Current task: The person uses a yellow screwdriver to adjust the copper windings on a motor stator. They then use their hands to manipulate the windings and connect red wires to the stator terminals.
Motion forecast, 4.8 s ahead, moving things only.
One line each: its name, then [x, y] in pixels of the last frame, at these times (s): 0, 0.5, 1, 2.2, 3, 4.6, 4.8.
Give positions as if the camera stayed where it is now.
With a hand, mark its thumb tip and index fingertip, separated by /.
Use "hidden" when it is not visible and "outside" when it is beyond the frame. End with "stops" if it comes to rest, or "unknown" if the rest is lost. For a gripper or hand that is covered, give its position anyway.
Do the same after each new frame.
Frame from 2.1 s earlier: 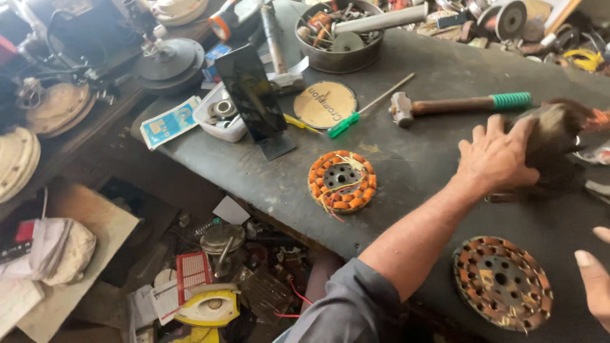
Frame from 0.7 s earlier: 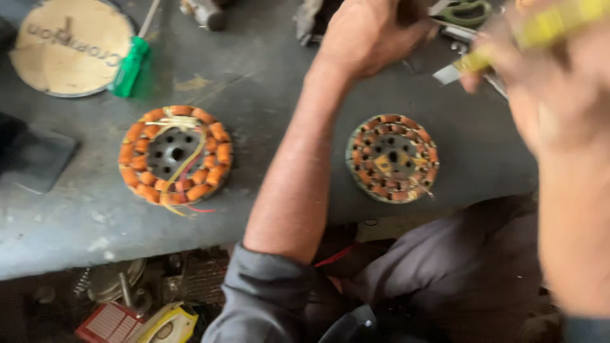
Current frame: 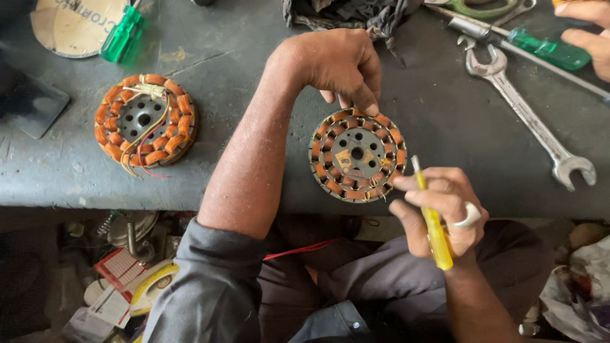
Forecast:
yellow screwdriver: [432, 219] [405, 189] [388, 193] [381, 200] [472, 183] [493, 171] [485, 179]
left hand: [371, 112]/[370, 102] [365, 115]/[365, 106] [361, 119]/[363, 111] [364, 113]/[370, 104] [360, 121]/[367, 104] [295, 40]/[282, 46] [317, 142]/[294, 120]
right hand: [395, 193]/[417, 188] [374, 174]/[378, 160] [375, 181]/[365, 173] [380, 197]/[375, 187] [439, 168]/[447, 163] [460, 155]/[468, 147] [453, 168]/[457, 159]

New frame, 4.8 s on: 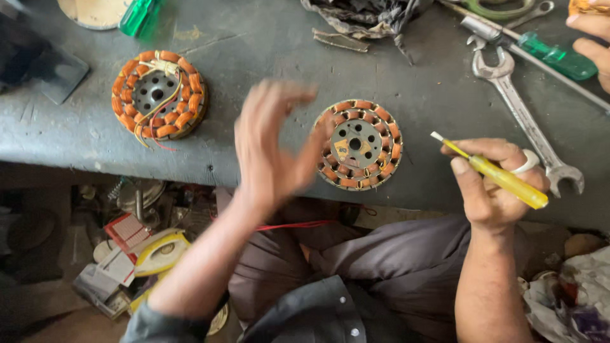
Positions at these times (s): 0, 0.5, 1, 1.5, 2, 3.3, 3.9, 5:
yellow screwdriver: [494, 172] [441, 203] [412, 219] [410, 217] [410, 212] [416, 207] [415, 145] [403, 138]
left hand: [326, 118]/[305, 92] [380, 191]/[295, 124] [338, 204]/[308, 181] [340, 203]/[316, 181] stops
right hand: [462, 159]/[467, 150] [406, 195]/[412, 184] [378, 204]/[383, 196] [380, 199]/[385, 196] [380, 195]/[385, 191] [389, 189]/[395, 186] [382, 154]/[464, 103] [375, 153]/[429, 94]

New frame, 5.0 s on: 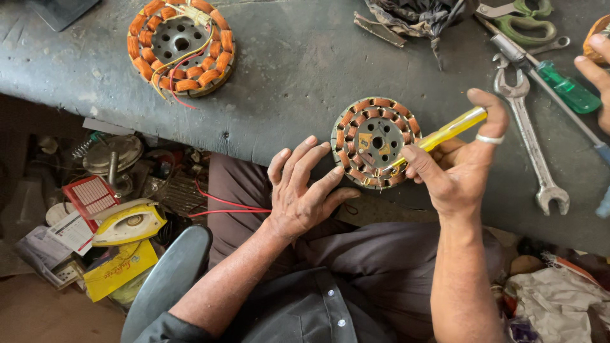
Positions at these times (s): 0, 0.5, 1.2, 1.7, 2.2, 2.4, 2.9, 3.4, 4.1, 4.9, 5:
yellow screwdriver: [437, 139] [450, 149] [450, 148] [449, 198] [449, 196] [448, 195] [447, 196] [448, 195] [447, 195] [448, 155] [447, 155]
right hand: [406, 150]/[471, 101] [418, 151]/[495, 119] [419, 152]/[498, 121] [415, 190]/[439, 184] [414, 186]/[437, 179] [413, 185]/[436, 179] [412, 182]/[435, 178] [411, 182]/[433, 181] [413, 181]/[436, 177] [416, 157]/[436, 149] [414, 157]/[434, 149]

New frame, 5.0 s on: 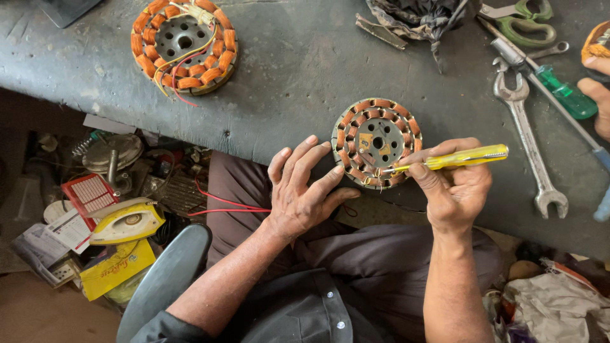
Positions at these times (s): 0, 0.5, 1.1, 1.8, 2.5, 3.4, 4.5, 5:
yellow screwdriver: [448, 160] [449, 160] [438, 146] [439, 209] [439, 207] [435, 208] [442, 152] [454, 157]
left hand: [357, 194]/[341, 166] [357, 193]/[341, 165] [356, 192]/[340, 166] [385, 192]/[338, 142] [387, 185]/[317, 130] [388, 183]/[316, 127] stops
right hand: [415, 162]/[435, 154] [416, 163]/[436, 154] [411, 156]/[428, 143] [408, 190]/[436, 189] [408, 190]/[435, 190] [408, 191]/[437, 192] [411, 157]/[486, 129] [423, 160]/[511, 123]

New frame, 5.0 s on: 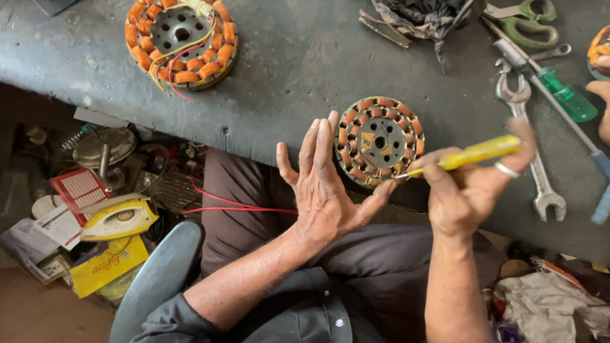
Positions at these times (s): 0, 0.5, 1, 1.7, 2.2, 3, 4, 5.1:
yellow screwdriver: [459, 159] [449, 210] [450, 201] [448, 201] [447, 199] [447, 205] [454, 161] [450, 145]
right hand: [428, 162]/[518, 126] [414, 192]/[431, 190] [414, 191]/[430, 187] [411, 189]/[426, 185] [410, 188]/[426, 185] [410, 185]/[425, 186] [421, 158]/[516, 141] [420, 152]/[499, 117]

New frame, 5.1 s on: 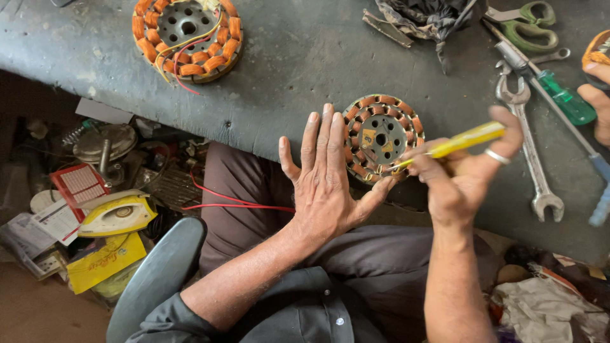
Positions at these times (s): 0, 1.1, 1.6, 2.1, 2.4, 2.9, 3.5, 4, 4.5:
yellow screwdriver: [448, 147] [458, 194] [438, 217] stops
right hand: [419, 153]/[495, 120] [422, 179]/[457, 170] [411, 192]/[431, 195] stops

